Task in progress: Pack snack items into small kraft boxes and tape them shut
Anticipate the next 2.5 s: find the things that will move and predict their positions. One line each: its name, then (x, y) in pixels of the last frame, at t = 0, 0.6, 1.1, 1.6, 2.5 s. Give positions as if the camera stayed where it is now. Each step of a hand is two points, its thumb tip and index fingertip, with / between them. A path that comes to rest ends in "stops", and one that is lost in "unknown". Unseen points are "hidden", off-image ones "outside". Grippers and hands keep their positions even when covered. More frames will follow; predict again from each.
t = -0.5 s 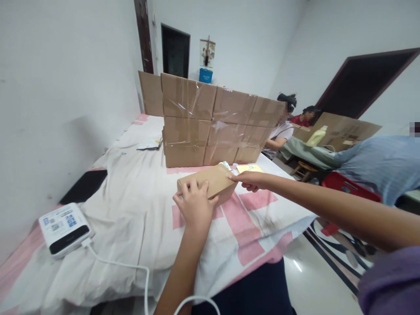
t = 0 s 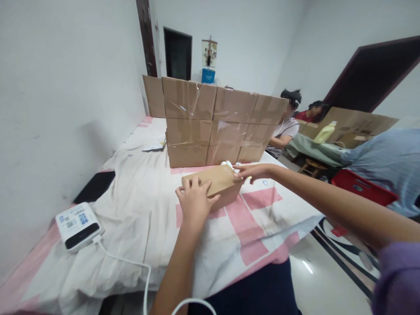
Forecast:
small kraft box: (212, 186) (213, 186) (213, 185) (211, 188) (220, 197)
small blue and white label sticker: hidden hidden (266, 183) (267, 182) (258, 181)
left hand: (216, 195)/(211, 183) (214, 194)/(209, 182) (212, 192)/(207, 180) (207, 196)/(203, 183) (207, 201)/(210, 184)
right hand: (234, 182)/(230, 170) (231, 179)/(224, 175) (277, 195)/(273, 194) (268, 184)/(266, 185) (253, 180)/(251, 185)

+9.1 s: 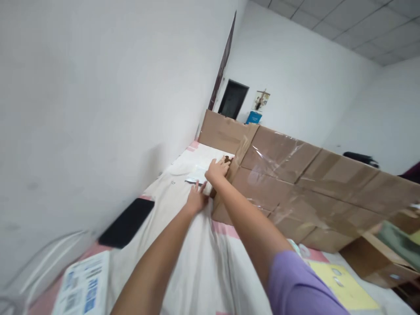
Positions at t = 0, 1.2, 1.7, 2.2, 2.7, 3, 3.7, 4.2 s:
small kraft box: (218, 178) outside outside outside outside outside outside outside
Super Meal snack packets: (196, 177) (192, 169) outside outside outside hidden hidden hidden
left hand: (208, 201)/(207, 194) (184, 168)/(141, 136) outside unknown
right hand: (208, 170)/(213, 160) outside outside outside outside outside outside outside

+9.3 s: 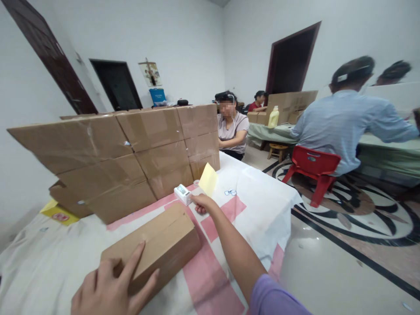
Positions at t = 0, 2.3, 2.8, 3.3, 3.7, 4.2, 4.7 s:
small kraft box: (155, 249) hidden hidden (151, 242) (151, 242) (156, 241) (161, 246)

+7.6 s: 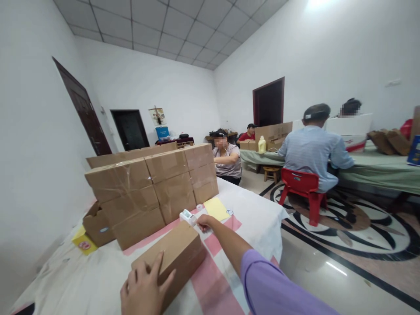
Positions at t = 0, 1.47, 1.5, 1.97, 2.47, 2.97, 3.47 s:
small kraft box: (172, 258) (167, 274) (167, 274) (172, 270) (171, 268) (168, 261) (165, 263)
left hand: (164, 270)/(159, 254) outside outside (147, 276)/(141, 285) (149, 261)/(142, 266) (148, 256)/(144, 257) (146, 254)/(145, 247)

